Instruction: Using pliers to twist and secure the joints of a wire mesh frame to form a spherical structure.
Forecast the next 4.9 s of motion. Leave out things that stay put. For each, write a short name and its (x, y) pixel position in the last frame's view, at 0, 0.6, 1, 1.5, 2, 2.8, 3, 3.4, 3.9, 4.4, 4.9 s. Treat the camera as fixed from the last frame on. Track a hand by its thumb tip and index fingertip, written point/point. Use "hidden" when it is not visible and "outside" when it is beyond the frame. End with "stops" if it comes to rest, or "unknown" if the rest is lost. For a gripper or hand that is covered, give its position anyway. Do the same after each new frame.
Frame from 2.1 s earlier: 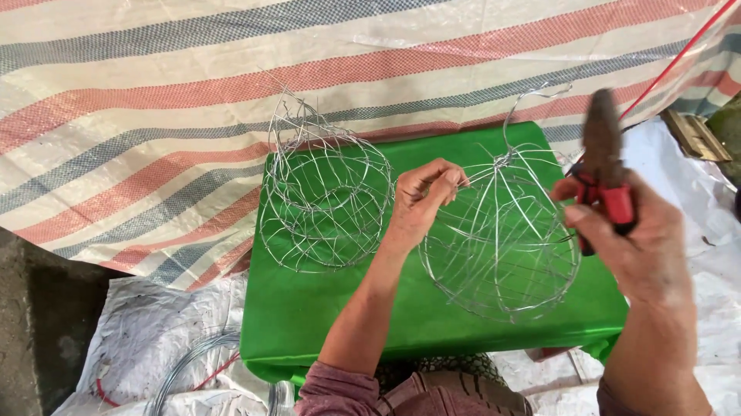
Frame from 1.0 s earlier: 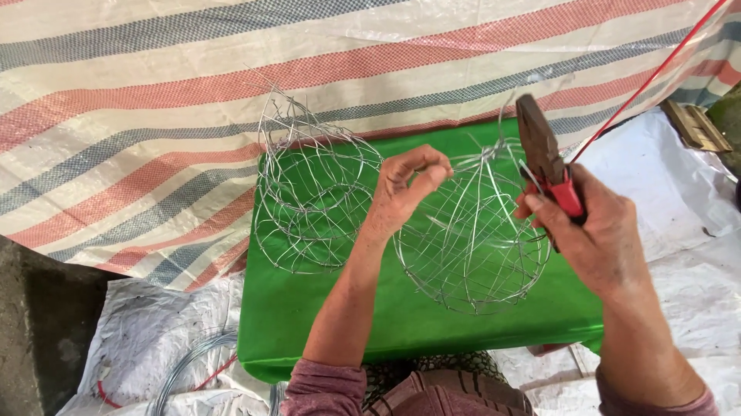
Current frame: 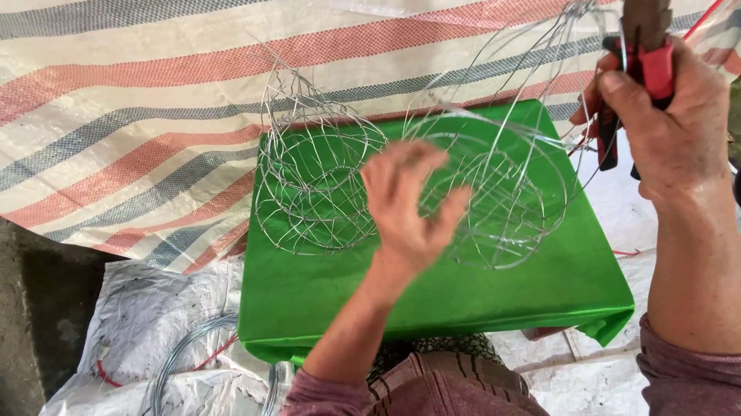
red-handled pliers: (644, 52) (639, 54) (602, 81) (555, 133) (536, 151) (576, 145) (567, 140) (574, 142) (577, 142) (575, 142) (595, 145)
round wire frame with hook: (498, 162) (478, 159) (476, 159) (476, 182) (476, 187) (486, 187) (485, 185) (485, 179) (486, 175) (486, 170) (498, 162)
left hand: (464, 183)/(446, 155) (495, 216)/(476, 198) (479, 211)/(477, 198) (445, 157)/(448, 168) (432, 189)/(440, 182) (430, 194)/(440, 184) (430, 192)/(439, 182) (427, 180)/(435, 168) (427, 184)/(431, 167) (424, 167)/(411, 148) (434, 142)/(444, 127)
right hand: (604, 75)/(606, 67) (597, 67)/(599, 64) (572, 93)/(573, 87) (534, 150)/(543, 145) (521, 171)/(523, 159) (558, 159)/(561, 155) (548, 158)/(555, 151) (552, 155)/(556, 148) (551, 158)/(559, 150) (552, 152)/(554, 152) (568, 156)/(572, 152)

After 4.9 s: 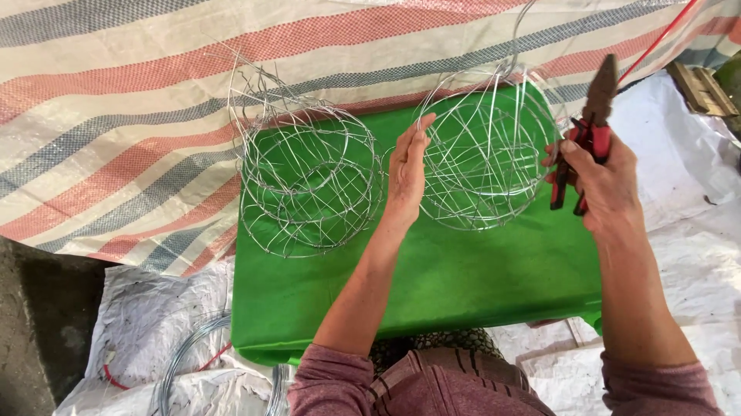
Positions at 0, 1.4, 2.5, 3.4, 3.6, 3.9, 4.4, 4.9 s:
red-handled pliers: (589, 129) (580, 166) (579, 168) (594, 159) (576, 142) (559, 139) (573, 140) (514, 177)
round wire frame with hook: (486, 153) (477, 171) (472, 175) (473, 176) (473, 176) (475, 173) (456, 163) (428, 175)
wire mesh frame with loose ends: (308, 170) (308, 170) (287, 162) (282, 133) stops
left hand: (419, 133)/(431, 117) (378, 243)/(354, 230) (197, 148)/(210, 176) (360, 184)/(364, 172) (401, 157)/(408, 155) (412, 145)/(425, 155) (380, 106)/(389, 123) (366, 120)/(373, 119)
right hand: (562, 142)/(566, 137) (558, 173)/(563, 172) (558, 175)/(560, 173) (573, 166)/(577, 161) (559, 151)/(561, 150) (545, 150)/(542, 149) (563, 164)/(544, 151) (507, 190)/(501, 177)

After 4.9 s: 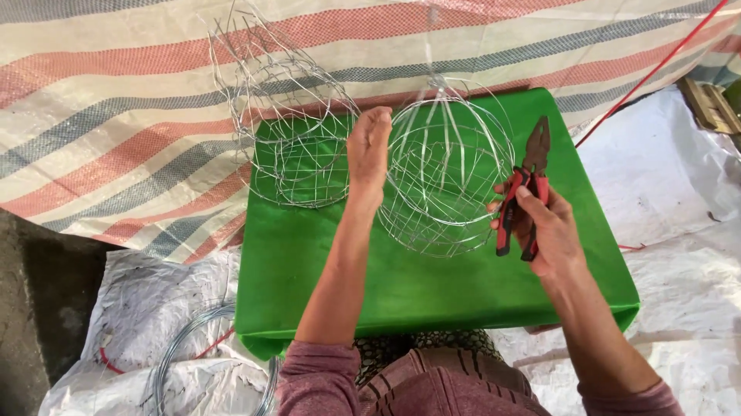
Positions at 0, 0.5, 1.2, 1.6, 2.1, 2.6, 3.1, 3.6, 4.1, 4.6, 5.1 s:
red-handled pliers: (528, 181) (528, 187) (570, 156) (553, 153) (549, 165) (549, 175) (553, 180) (553, 175) (570, 173) (580, 153) (541, 197)
round wire frame with hook: (446, 173) (456, 163) (460, 174) (458, 175) (456, 177) (457, 177) (463, 183) (465, 182) (474, 179) (479, 175) (451, 190)
left hand: (385, 116)/(391, 116) (450, 211)/(436, 189) (439, 220)/(422, 208) (462, 229)/(464, 225) (444, 221)/(445, 224) (452, 211)/(449, 204) (396, 196)/(389, 176) (400, 174)/(401, 156) (398, 170)/(399, 154) (398, 167)/(399, 147) (390, 165)/(395, 155)
right hand: (521, 194)/(515, 181) (517, 197)/(514, 183) (555, 167)/(560, 161) (540, 164)/(542, 160) (533, 178)/(537, 170) (534, 187)/(538, 175) (541, 186)/(540, 183) (533, 187)/(538, 182) (548, 185)/(552, 172) (567, 170)/(559, 164) (524, 211)/(521, 201)

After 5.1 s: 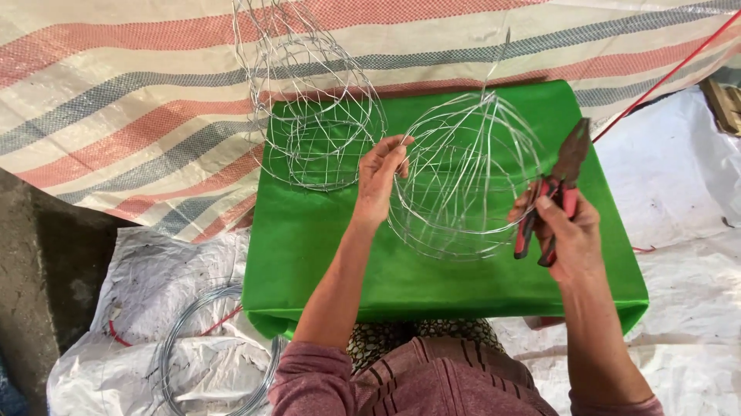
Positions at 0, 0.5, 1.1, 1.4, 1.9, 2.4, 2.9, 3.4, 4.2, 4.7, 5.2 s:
red-handled pliers: (558, 187) (590, 172) (604, 171) (575, 248) (546, 260) (529, 254) (511, 243) (508, 242) (514, 243) (573, 210) (523, 174)
round wire frame with hook: (465, 177) (461, 186) (474, 185) (474, 185) (453, 183) (446, 180) (436, 180) (437, 185) (440, 187) (440, 189) (437, 197)
left hand: (404, 150)/(410, 140) (408, 148)/(417, 142) (440, 193)/(409, 152) (484, 208)/(471, 181) (515, 173)/(517, 179) (506, 170)/(489, 167) (500, 170)/(476, 165) (501, 176)/(478, 172) (492, 162)/(487, 177) (490, 165)/(485, 184) (501, 187)/(498, 200)
right hand: (540, 202)/(537, 191) (567, 181)/(573, 169) (578, 183)/(587, 174) (570, 260)/(546, 245) (539, 270)/(531, 265) (526, 275)/(513, 267) (506, 266)/(492, 257) (501, 264)/(489, 256) (505, 261)/(503, 262) (550, 221)/(557, 220) (510, 198)/(517, 192)

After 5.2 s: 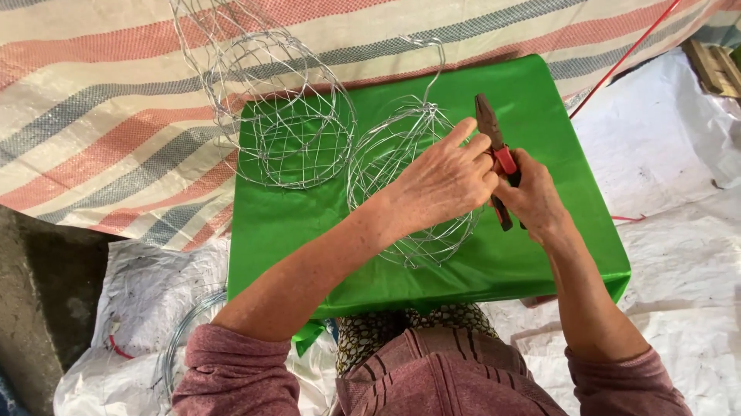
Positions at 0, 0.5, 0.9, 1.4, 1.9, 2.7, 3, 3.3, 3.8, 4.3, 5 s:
red-handled pliers: (499, 155) (493, 143) (489, 144) (488, 141) (488, 142) (491, 140) (501, 150) (498, 149) (495, 146) (495, 147) (515, 135)
left hand: (473, 171)/(470, 184) (437, 230)/(430, 216) (449, 244)/(432, 248) (385, 245)/(395, 247) (375, 129)/(381, 119) (376, 137)/(382, 137) (360, 156)/(369, 145) (362, 155)/(372, 146) (354, 171)/(365, 152) (353, 170)/(364, 149) (354, 159)/(368, 163)
right hand: (488, 180)/(495, 173) (477, 159)/(491, 161) (474, 164)/(484, 160) (477, 159)/(483, 156) (478, 159)/(483, 156) (480, 151)/(488, 155) (487, 163)/(497, 167) (486, 164)/(494, 164) (485, 163)/(494, 162) (484, 161)/(492, 161) (501, 157)/(509, 153)

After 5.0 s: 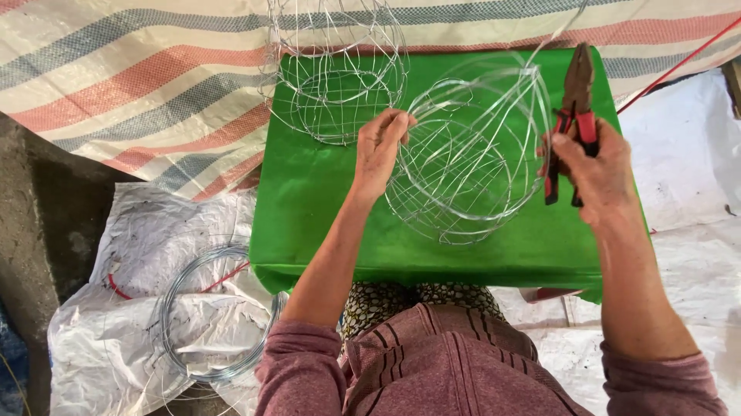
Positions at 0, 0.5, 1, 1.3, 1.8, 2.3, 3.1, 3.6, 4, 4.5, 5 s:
red-handled pliers: (574, 118) (595, 70) (593, 40) (613, 76) (569, 136) (587, 140) (581, 139) stops
round wire frame with hook: (469, 156) (489, 141) (479, 120) (474, 114) (471, 128) (479, 143) (475, 146) (475, 145) (477, 146) (476, 145) (474, 141)
left hand: (403, 120)/(415, 127) (415, 115)/(421, 123) (396, 123)/(405, 130) (397, 134)/(404, 142) (413, 156)/(422, 162) (429, 183)/(443, 174) (427, 173)/(438, 159) (422, 174)/(446, 166) (429, 181)/(449, 182) (428, 180)/(439, 181) (411, 174)/(427, 162)
right hand: (555, 138)/(564, 136) (575, 89)/(579, 86) (580, 60)/(574, 50) (594, 99)/(596, 86) (546, 157)/(559, 152) (561, 156)/(576, 152) (560, 151)/(571, 149) stops

